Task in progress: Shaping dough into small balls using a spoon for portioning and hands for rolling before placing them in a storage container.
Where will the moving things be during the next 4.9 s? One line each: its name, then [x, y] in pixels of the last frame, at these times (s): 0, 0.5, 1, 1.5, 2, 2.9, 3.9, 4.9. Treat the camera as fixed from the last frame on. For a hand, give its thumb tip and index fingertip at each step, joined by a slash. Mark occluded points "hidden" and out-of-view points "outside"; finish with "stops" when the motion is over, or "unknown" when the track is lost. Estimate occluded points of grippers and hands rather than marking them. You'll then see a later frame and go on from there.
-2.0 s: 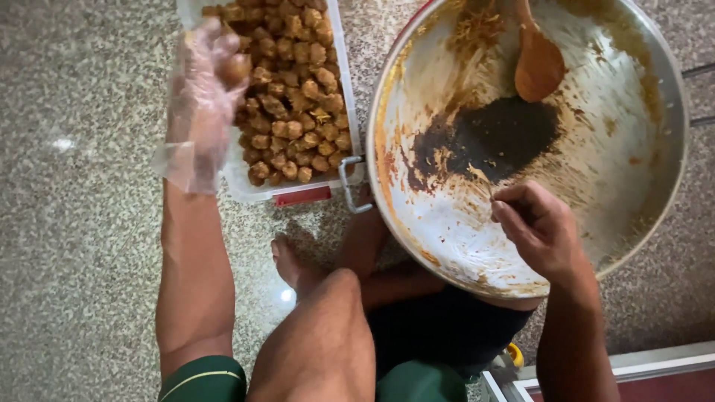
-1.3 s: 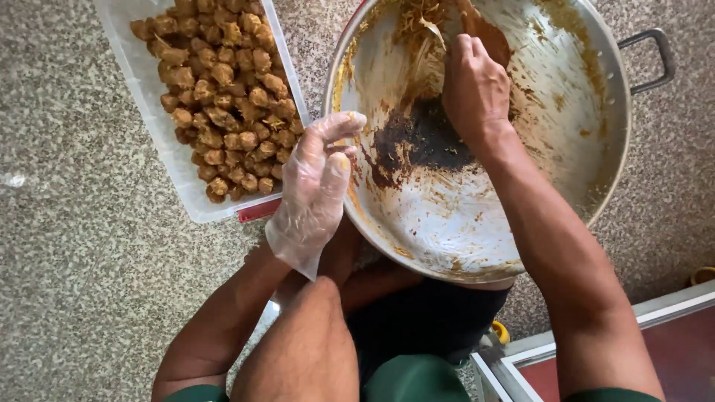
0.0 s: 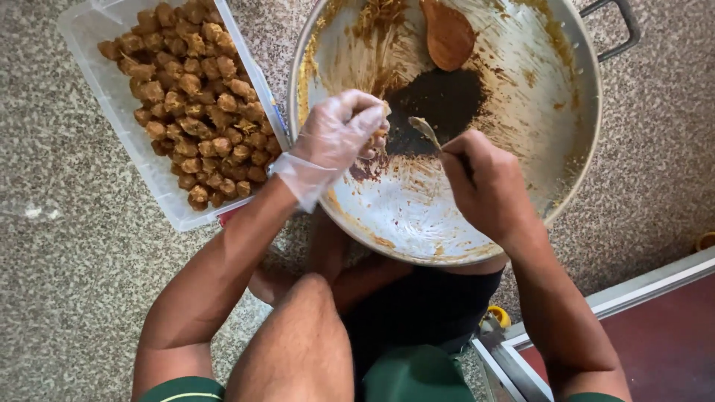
small metal spoon: [426, 131] [433, 143] [431, 148] [433, 146] [438, 150] [445, 143] [440, 135] [374, 25]
brown dough ball: [377, 125] [372, 132] [368, 123] [342, 141] [270, 119] [129, 141] hidden hidden
left hand: [386, 121]/[391, 113] [382, 98]/[377, 139] [392, 109]/[391, 114] [349, 92]/[363, 126] [288, 112]/[299, 110] [110, 119]/[145, 115] [89, 116]/[139, 114] [307, 156]/[324, 145]
right hand: [444, 160]/[441, 156] [452, 167]/[447, 169] [450, 171]/[444, 171] [454, 171]/[446, 174] [459, 174]/[451, 172] [460, 172]/[460, 173] [458, 163]/[458, 161] [392, 45]/[395, 51]

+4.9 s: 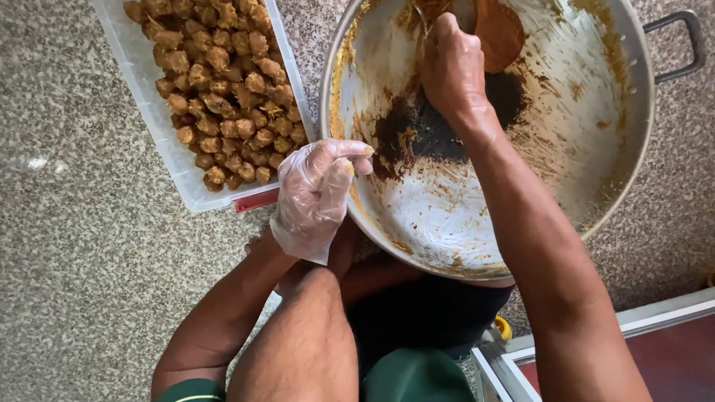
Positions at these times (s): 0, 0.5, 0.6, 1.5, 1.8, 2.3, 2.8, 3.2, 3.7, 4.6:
small metal spoon: [420, 16] [423, 118] [432, 131] [484, 160] [481, 162] [475, 161] [470, 163] [468, 164] [473, 163] [476, 165]
brown dough ball: hidden [405, 116] [413, 126] [414, 144] [411, 139] [398, 139] [403, 128] [404, 133] [373, 151] [226, 148]
left hand: [350, 162]/[366, 151] [372, 133]/[378, 124] [402, 146]/[388, 107] [422, 126]/[437, 133] [437, 101]/[423, 136] [422, 99]/[409, 136] [437, 142]/[429, 120] [423, 115]/[420, 130] [388, 124]/[395, 140] [250, 145]/[242, 159]
right hand: [436, 40]/[438, 47] [443, 144]/[438, 150] [452, 161]/[446, 163] [495, 190]/[494, 188] [491, 194]/[498, 196] [485, 194]/[491, 194] [481, 194]/[484, 193] [481, 192]/[481, 190] [482, 197]/[486, 197] [484, 197]/[489, 196]

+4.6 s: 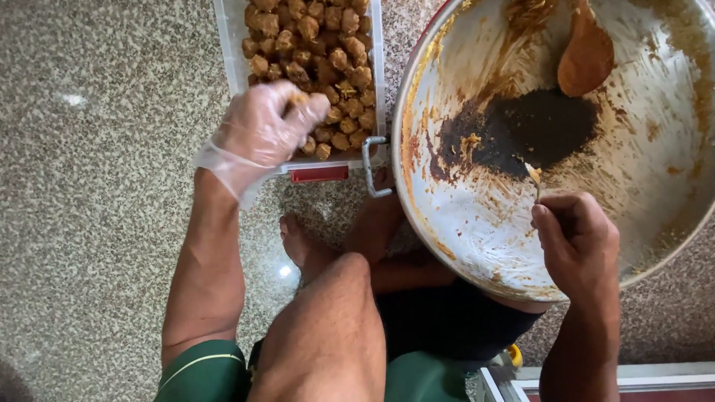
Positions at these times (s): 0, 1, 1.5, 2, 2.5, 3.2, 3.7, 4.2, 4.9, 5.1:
small metal spoon: [535, 178] [545, 21] [524, 85] [500, 156] [547, 157] [550, 169] [548, 170] [549, 172] stops
brown dough ball: hidden hidden hidden [483, 146] [493, 115] [499, 141] [491, 135] [495, 120] [497, 134] [477, 134]
left hand: [323, 104]/[308, 118] [424, 142]/[438, 129] [431, 144]/[441, 131] [513, 171]/[532, 109] [524, 126]/[520, 110] [527, 94]/[503, 143] [530, 108]/[499, 126] [518, 142]/[528, 107] [525, 108]/[521, 130] [521, 93]/[510, 129]
right hand: [536, 212]/[542, 211] [557, 39]/[566, 32] [543, 66]/[539, 77] [518, 179]/[512, 181] [553, 197]/[553, 200] [550, 207]/[554, 212] [549, 207]/[552, 211] [549, 208]/[550, 210] [543, 213]/[547, 214] [544, 213]/[548, 213]

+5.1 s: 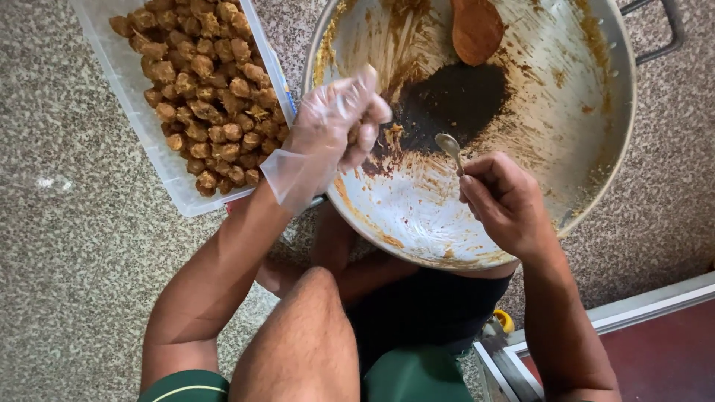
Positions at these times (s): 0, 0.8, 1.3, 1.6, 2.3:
small metal spoon: [450, 147] [448, 151] [436, 86] [417, 9] hidden
left hand: [377, 83]/[385, 117] [106, 46]/[110, 44] [158, 70]/[186, 61] [317, 148]/[324, 123] [331, 155]/[334, 131]
right hand: [461, 183]/[464, 182] [462, 187]/[461, 182] [458, 116]/[458, 116] [438, 37]/[441, 40] [427, 51]/[423, 56]

